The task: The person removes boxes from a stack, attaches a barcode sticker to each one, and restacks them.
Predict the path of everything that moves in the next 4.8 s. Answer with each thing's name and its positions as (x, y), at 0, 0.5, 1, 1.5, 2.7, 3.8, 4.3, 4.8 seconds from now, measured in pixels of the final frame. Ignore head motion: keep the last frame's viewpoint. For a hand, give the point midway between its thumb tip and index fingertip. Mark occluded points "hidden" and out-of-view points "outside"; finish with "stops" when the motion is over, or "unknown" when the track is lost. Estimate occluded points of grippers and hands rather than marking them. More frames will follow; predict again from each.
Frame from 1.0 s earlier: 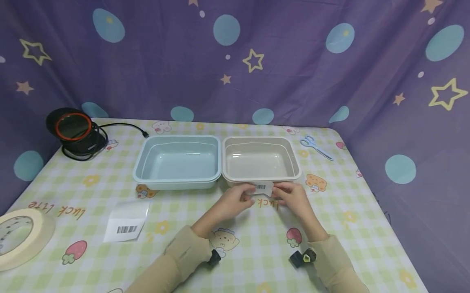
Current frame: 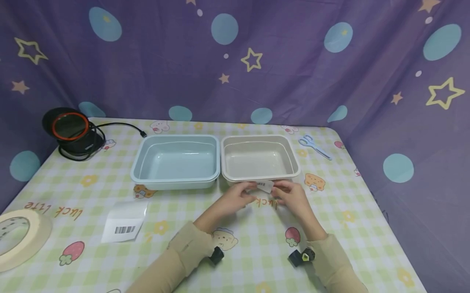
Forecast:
white barcode sticker: (264, 186) (261, 185) (257, 185) stops
left hand: (252, 190) (249, 191) (248, 192) (248, 191) (243, 177) (233, 181) stops
right hand: (267, 187) (269, 188) (256, 186) (262, 186) (256, 185) (249, 184) (259, 184) (264, 186)

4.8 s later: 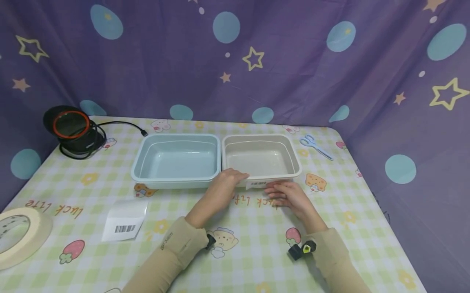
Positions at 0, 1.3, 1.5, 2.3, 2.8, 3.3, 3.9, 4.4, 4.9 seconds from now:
right hand: (265, 186) (266, 183) (266, 182) (264, 187) (255, 188) (242, 189) (240, 185) (241, 186) (248, 186)

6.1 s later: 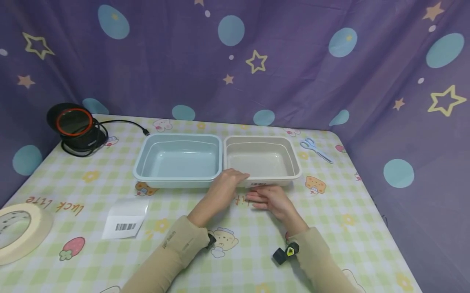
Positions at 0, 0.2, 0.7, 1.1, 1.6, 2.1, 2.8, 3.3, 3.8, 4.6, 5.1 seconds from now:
left hand: (234, 180) (233, 181) (234, 181) (234, 179) (239, 177) (238, 177) (240, 175) (228, 173) (197, 174) (127, 193) (99, 209)
right hand: (248, 189) (248, 189) (240, 189) (237, 197) (256, 191) (270, 187) (270, 185) (253, 189) (231, 191) (211, 198) (211, 199)

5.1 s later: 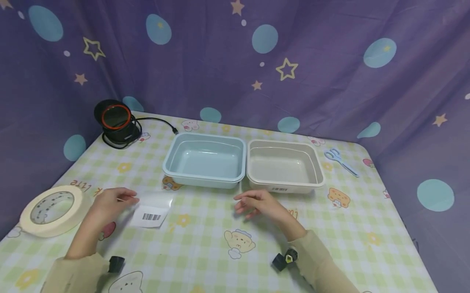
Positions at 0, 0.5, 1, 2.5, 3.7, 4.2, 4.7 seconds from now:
white barcode sticker: (151, 216) (151, 217) (147, 193) (253, 164) (249, 166) stops
white sticker backing sheet: (152, 209) (151, 210) (144, 185) (235, 160) (233, 163) (232, 162) (227, 162)
left hand: (131, 198) (132, 204) (123, 184) (225, 180) (228, 177) (224, 176) (217, 176)
right hand: (232, 199) (233, 199) (233, 196) (231, 179) (234, 178) (243, 174) (253, 168)

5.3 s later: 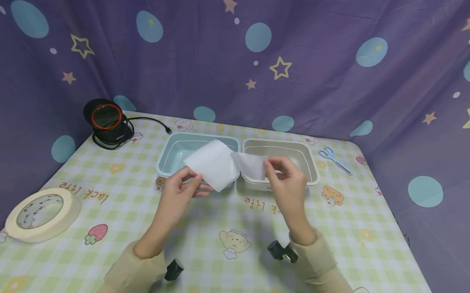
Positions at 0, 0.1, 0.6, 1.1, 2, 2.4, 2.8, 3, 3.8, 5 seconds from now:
white barcode sticker: (250, 165) (254, 159) (260, 153) (257, 154) (255, 154) (253, 155) (249, 156) (248, 156) (245, 161) (217, 184)
white sticker backing sheet: (213, 164) (210, 164) (175, 163) (130, 163) (138, 199) stops
left hand: (197, 177) (195, 177) (160, 172) (111, 174) (110, 198) (125, 183) (198, 178) (215, 177) (232, 175) (201, 185)
right hand: (260, 162) (262, 161) (263, 160) (260, 161) (257, 162) (255, 163) (249, 166) (245, 168) (231, 175) (225, 185)

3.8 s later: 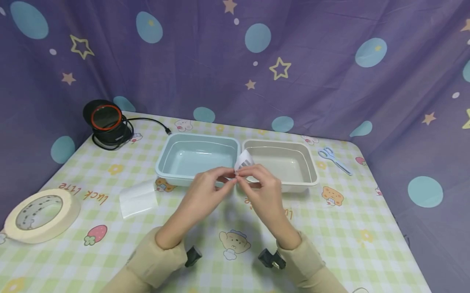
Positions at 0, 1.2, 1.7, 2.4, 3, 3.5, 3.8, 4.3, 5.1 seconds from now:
white barcode sticker: (245, 161) (217, 185) (203, 200) (198, 195) (196, 191) (196, 189) (196, 188) (199, 186) (200, 182)
left hand: (232, 176) (201, 186) (187, 196) (179, 195) (177, 189) (177, 184) (178, 184) (180, 182) (182, 179)
right hand: (230, 176) (225, 185) (211, 204) (204, 201) (202, 195) (201, 193) (202, 190) (204, 183) (207, 180)

